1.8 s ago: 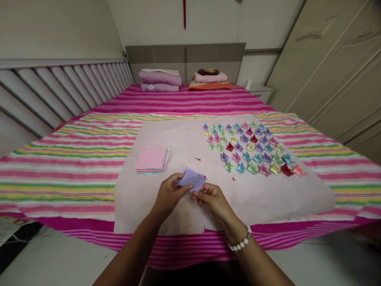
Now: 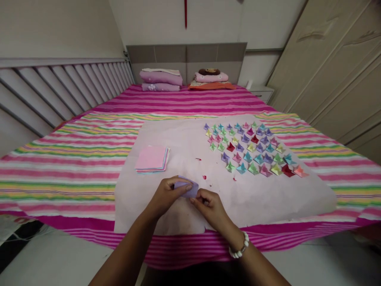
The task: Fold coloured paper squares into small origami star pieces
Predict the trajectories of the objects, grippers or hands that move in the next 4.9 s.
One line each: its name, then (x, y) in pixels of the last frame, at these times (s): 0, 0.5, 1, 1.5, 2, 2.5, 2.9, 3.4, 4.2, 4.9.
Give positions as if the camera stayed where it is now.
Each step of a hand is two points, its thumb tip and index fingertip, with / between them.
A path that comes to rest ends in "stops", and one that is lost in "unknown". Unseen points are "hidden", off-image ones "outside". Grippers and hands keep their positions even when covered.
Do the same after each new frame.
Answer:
purple origami paper: (188, 188) (193, 189) (196, 186) (196, 186) (196, 185) (196, 187) (196, 191) (193, 195) (200, 198) (198, 186)
left hand: (192, 187)/(193, 185) (193, 190)/(194, 179) (191, 189)/(194, 184) (189, 190)/(193, 184) (190, 187)/(192, 186) (193, 194)/(193, 181) (193, 193)/(194, 190) (191, 185)/(189, 198) (195, 198)/(192, 203) (195, 191)/(195, 188)
right hand: (191, 198)/(197, 206) (193, 196)/(195, 198) (199, 188)/(200, 187) (201, 190)/(201, 176) (205, 191)/(200, 191) (199, 193)/(199, 183) (198, 193)/(197, 189) (196, 193)/(199, 195) (201, 187)/(202, 195) (198, 189)/(199, 192)

